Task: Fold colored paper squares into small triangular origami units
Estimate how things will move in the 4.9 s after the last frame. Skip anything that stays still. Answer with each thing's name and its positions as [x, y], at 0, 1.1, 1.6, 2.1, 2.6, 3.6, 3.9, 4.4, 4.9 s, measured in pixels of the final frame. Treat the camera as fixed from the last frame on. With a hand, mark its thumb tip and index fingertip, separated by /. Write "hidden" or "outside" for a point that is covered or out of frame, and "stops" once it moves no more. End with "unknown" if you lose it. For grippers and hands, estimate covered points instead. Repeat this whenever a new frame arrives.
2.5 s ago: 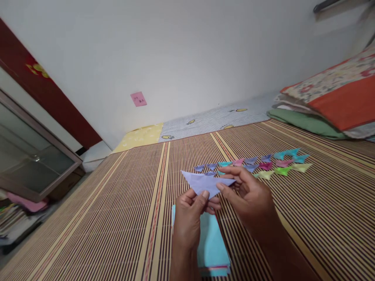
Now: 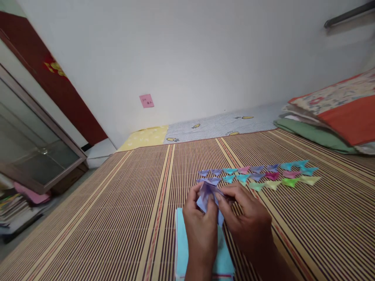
lavender origami paper: [209, 198] [219, 215] [215, 198] [212, 196] [218, 196] [219, 211] [219, 206] [220, 201] [211, 196]
left hand: [212, 195]/[207, 184] [210, 195]/[210, 201] [221, 198]/[217, 196] [203, 190]/[205, 194] [212, 193]/[214, 205] [209, 193]/[209, 205] [209, 191]/[211, 198] [213, 204]/[217, 190] [204, 200]/[207, 189]
right hand: [222, 193]/[218, 197] [226, 198]/[211, 201] [217, 192]/[218, 197] [220, 197]/[223, 204] [227, 188]/[223, 185] [216, 198]/[217, 202] [219, 193]/[220, 199] [224, 186]/[230, 196] [227, 194]/[220, 190]

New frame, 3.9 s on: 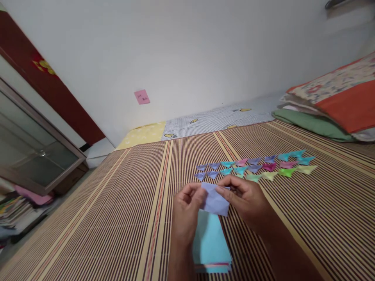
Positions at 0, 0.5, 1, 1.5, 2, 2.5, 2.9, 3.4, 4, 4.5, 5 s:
lavender origami paper: [215, 199] [216, 194] [208, 190] [209, 194] [210, 193] [210, 195] [211, 195] [211, 199] [226, 201] [209, 199] [227, 246]
left hand: [205, 186]/[208, 191] [209, 198]/[213, 183] [200, 195]/[204, 183] [212, 199]/[208, 188] [212, 188]/[205, 191] [210, 186]/[201, 191] [212, 187]/[202, 182] [209, 188]/[207, 194] [212, 188]/[214, 207] [209, 190]/[206, 196] [226, 228]/[219, 238]
right hand: [214, 187]/[216, 192] [220, 180]/[226, 189] [223, 188]/[216, 184] [218, 188]/[217, 192] [214, 185]/[221, 195] [213, 185]/[221, 196] [215, 185]/[222, 194] [219, 183]/[220, 188] [224, 179]/[226, 188] [218, 187]/[216, 192] [235, 222]/[244, 244]

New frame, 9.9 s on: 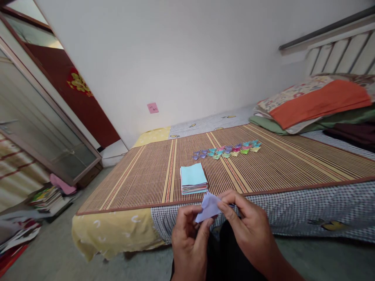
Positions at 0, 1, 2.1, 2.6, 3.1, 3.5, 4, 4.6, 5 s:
lavender origami paper: [210, 207] [211, 208] [205, 210] [209, 212] [209, 220] [218, 217] [219, 214] [214, 217] [212, 219]
left hand: [209, 217]/[201, 212] [206, 214]/[203, 224] [202, 207]/[203, 213] [206, 209]/[206, 216] [220, 213]/[217, 224] [221, 222]/[219, 224] [211, 214]/[221, 216] [223, 218]/[223, 222] [222, 220]/[220, 226]
right hand: [220, 201]/[221, 212] [219, 203]/[224, 215] [215, 205]/[214, 196] [214, 208]/[214, 220] [212, 209]/[213, 215] [220, 199]/[221, 211] [222, 198]/[223, 208] [217, 202]/[219, 212] [212, 203]/[216, 214]

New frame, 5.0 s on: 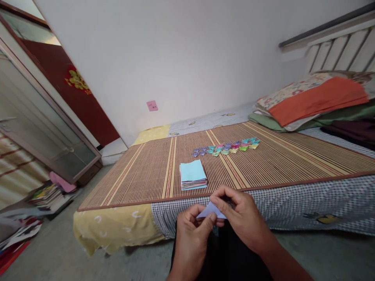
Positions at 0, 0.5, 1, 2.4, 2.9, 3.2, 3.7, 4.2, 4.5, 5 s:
lavender origami paper: [211, 211] [207, 204] [205, 203] [207, 202] [206, 204] [207, 203] [207, 205] [208, 205] [207, 204] [211, 209]
left hand: [220, 211]/[218, 217] [213, 207]/[211, 211] [209, 204]/[208, 207] [210, 201]/[209, 208] [214, 205]/[209, 203] [215, 205]/[210, 204] [216, 206]/[211, 209] [217, 207]/[211, 211] [215, 205]/[212, 209] [213, 206]/[207, 211]
right hand: [210, 196]/[214, 206] [211, 205]/[213, 210] [213, 205]/[217, 218] [223, 197]/[219, 195] [218, 201]/[215, 203] [219, 202]/[215, 206] [222, 202]/[216, 200] [219, 203]/[215, 201] [219, 201]/[216, 204] [218, 204]/[223, 213]

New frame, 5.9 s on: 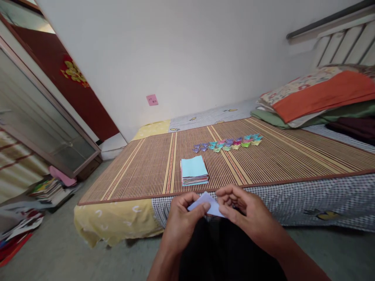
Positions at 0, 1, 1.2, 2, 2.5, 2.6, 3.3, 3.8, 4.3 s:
lavender origami paper: [207, 204] [206, 200] [211, 201] [216, 203] [221, 203] [220, 202] [216, 206] [219, 206] [220, 211]
left hand: [213, 203]/[208, 214] [210, 198]/[208, 207] [215, 200]/[213, 211] [228, 212]/[218, 210] [224, 208]/[218, 208] [221, 205]/[218, 207] [209, 208]/[210, 186] [213, 206]/[216, 195] [217, 210]/[220, 213]
right hand: [217, 207]/[215, 201] [218, 202]/[217, 205] [214, 205]/[221, 216] [220, 195]/[224, 209] [222, 192]/[222, 209] [222, 191]/[221, 209] [223, 204]/[219, 202] [229, 200]/[221, 201] [220, 199]/[219, 197]

